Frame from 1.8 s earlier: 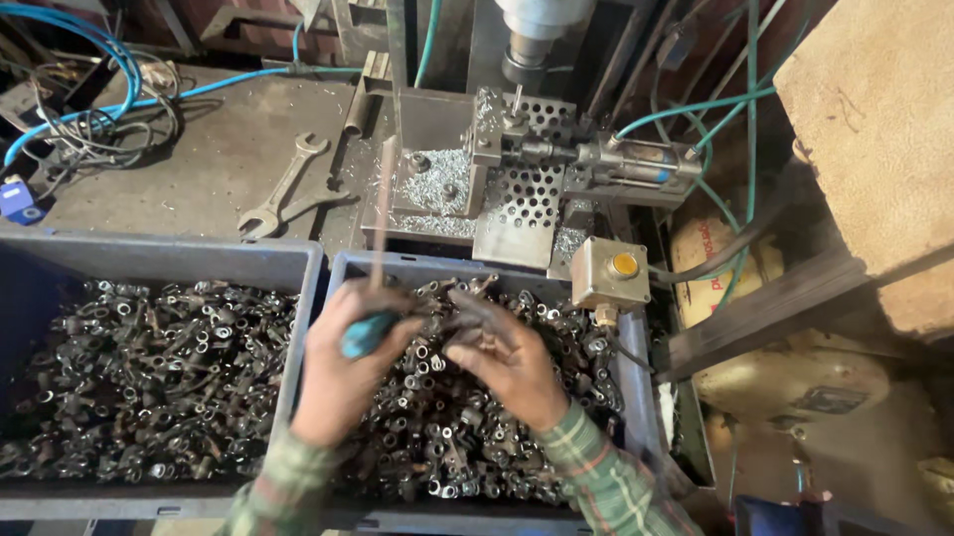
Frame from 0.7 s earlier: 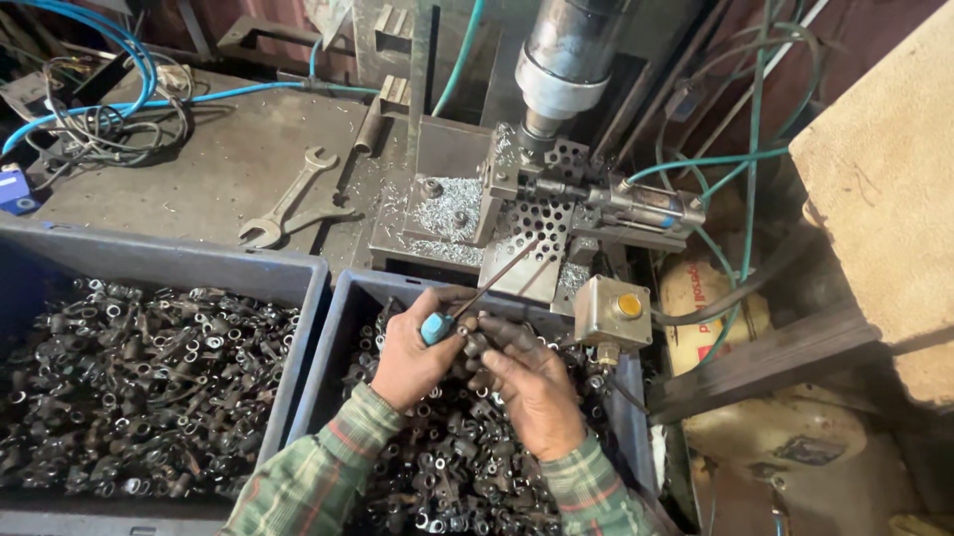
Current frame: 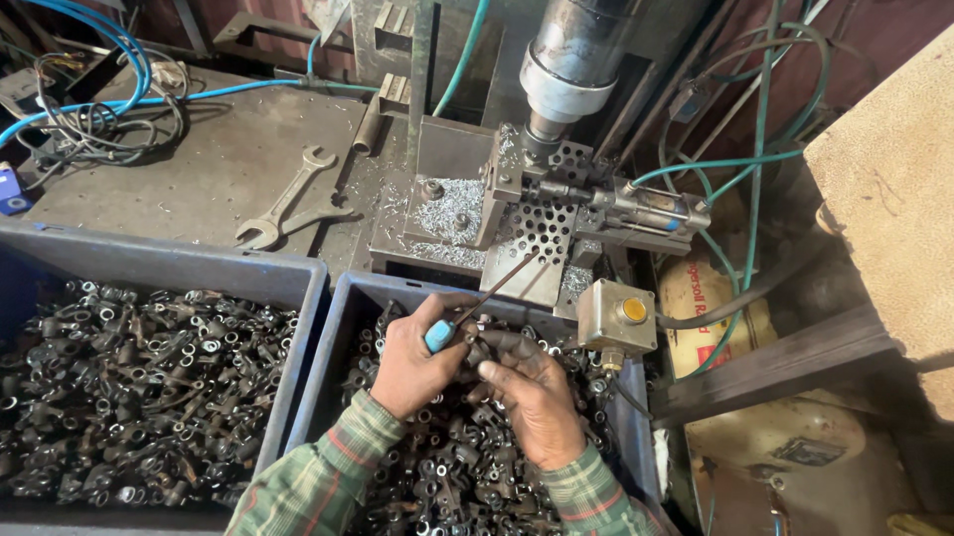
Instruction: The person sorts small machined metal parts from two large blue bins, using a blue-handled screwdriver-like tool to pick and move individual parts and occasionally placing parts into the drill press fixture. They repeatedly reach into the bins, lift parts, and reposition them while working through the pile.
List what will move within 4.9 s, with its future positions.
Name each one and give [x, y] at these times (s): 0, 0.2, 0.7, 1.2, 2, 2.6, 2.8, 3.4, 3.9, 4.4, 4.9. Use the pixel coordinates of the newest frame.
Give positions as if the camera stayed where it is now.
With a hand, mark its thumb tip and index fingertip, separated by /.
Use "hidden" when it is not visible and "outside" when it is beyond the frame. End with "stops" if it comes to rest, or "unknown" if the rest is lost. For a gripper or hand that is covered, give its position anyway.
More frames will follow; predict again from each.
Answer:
blue-handled screwdriver: [471, 310] [471, 310] [472, 311] [473, 309] [551, 195] [565, 160] [513, 135] [255, 307] [162, 405] [163, 408] [181, 440]
small dark metal lever part: [477, 347] [479, 347] [478, 349] [480, 347] [498, 346] [504, 352] [497, 351] [552, 245] [541, 183] [538, 191] [536, 191]
left hand: [466, 338]/[469, 303] [469, 335]/[469, 303] [467, 340]/[468, 306] [472, 330]/[467, 304] [531, 194]/[522, 189] [540, 177]/[527, 172] [505, 155]/[496, 147] [261, 321]/[247, 309] [162, 444]/[133, 421] [166, 442]/[133, 436] [185, 452]/[166, 423]
right hand: [487, 367]/[481, 339] [487, 368]/[481, 339] [488, 368]/[481, 340] [491, 367]/[482, 342] [503, 358]/[487, 331] [502, 360]/[487, 329] [504, 353]/[492, 322] [554, 249]/[554, 229] [553, 185]/[560, 177] [538, 189]/[540, 186] [614, 318]/[635, 308]

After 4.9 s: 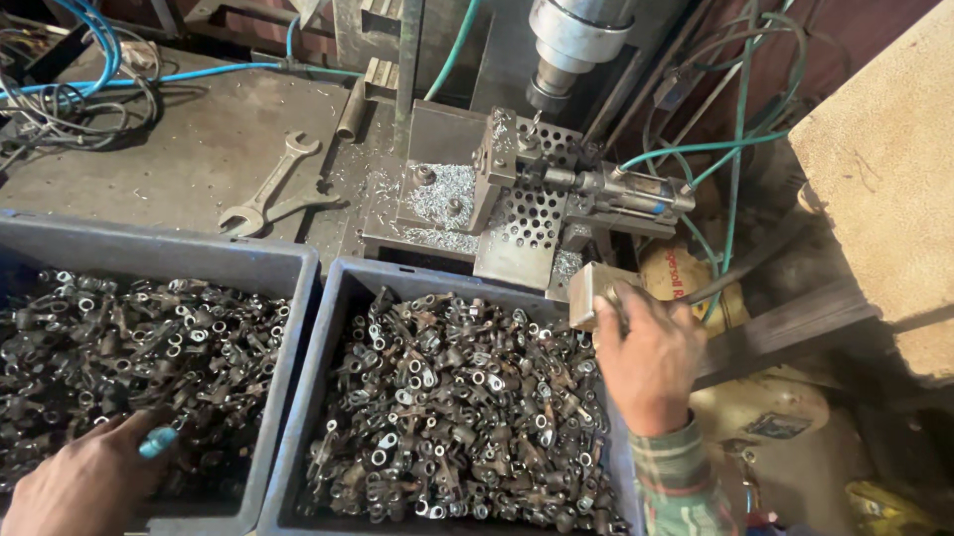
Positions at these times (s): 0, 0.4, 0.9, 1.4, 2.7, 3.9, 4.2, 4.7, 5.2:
blue-handled screwdriver: [167, 432] [168, 436] [151, 428] [328, 300] [444, 321] [416, 311] [385, 279] [504, 158] [524, 154]
small dark metal lever part: hidden hidden [495, 335] [473, 345] [518, 322] [491, 332] [495, 339] [500, 330] [501, 326]
left hand: [173, 444]/[150, 416] [146, 453]/[160, 422] [138, 446]/[138, 425] [360, 346]/[354, 329] [449, 340]/[452, 317] [415, 325]/[418, 314] [432, 276]/[428, 271] [507, 175]/[494, 160] [517, 163]/[505, 153]
right hand: [603, 298]/[623, 288] [582, 297]/[608, 280] [485, 343]/[493, 317] [473, 362]/[469, 318] [522, 347]/[522, 305] [496, 347]/[484, 326] [495, 347]/[481, 322] [496, 347]/[487, 321] [488, 350]/[490, 322]

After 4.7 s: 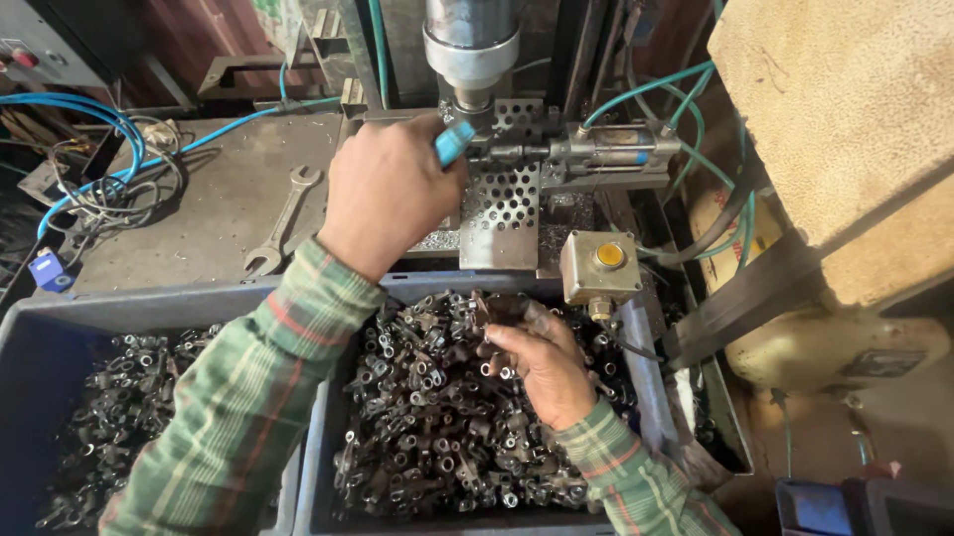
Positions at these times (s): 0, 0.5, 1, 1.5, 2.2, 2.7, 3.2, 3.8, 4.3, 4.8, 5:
blue-handled screwdriver: [450, 143] [471, 133] [398, 168] [231, 359] [271, 423] [274, 418] [251, 342] [409, 280] [396, 292] [363, 269] [365, 271]
small dark metal lever part: [483, 317] [485, 312] [501, 293] [503, 173] [483, 150] stops
small dark metal lever part: hidden hidden hidden hidden hidden hidden [393, 319] [430, 304] [458, 294] [421, 339] [415, 355]
left hand: [456, 159]/[442, 148] [465, 144]/[453, 137] [433, 170]/[419, 164] [238, 379]/[237, 359] [275, 423]/[262, 413] [279, 423]/[265, 404] [284, 369]/[267, 349] [432, 328]/[413, 290] [412, 320]/[392, 296] [377, 282]/[361, 276] [380, 284]/[364, 277]
right hand: [498, 333]/[488, 309] [492, 337]/[491, 308] [510, 313]/[512, 280] [510, 182]/[512, 165] [571, 218]/[582, 206] [592, 269]/[613, 249] [389, 338]/[387, 325] [446, 301]/[430, 288] [462, 295]/[454, 251] [430, 368]/[423, 316] [423, 378]/[415, 333]

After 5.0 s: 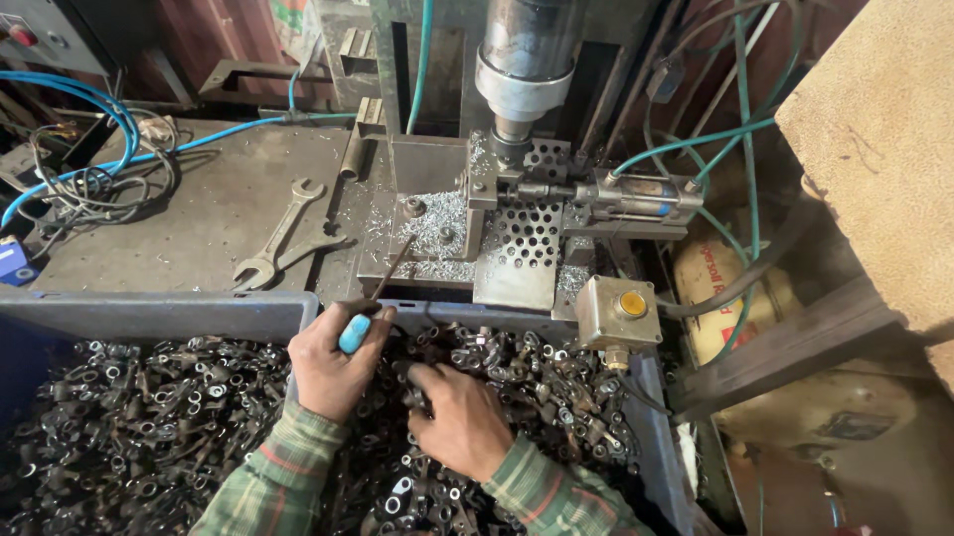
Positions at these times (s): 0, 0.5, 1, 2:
small dark metal lever part: [411, 390] [395, 392] stops
right hand: [418, 415]/[414, 367] [418, 435]/[401, 388] [414, 436]/[397, 390] [415, 433]/[392, 384]

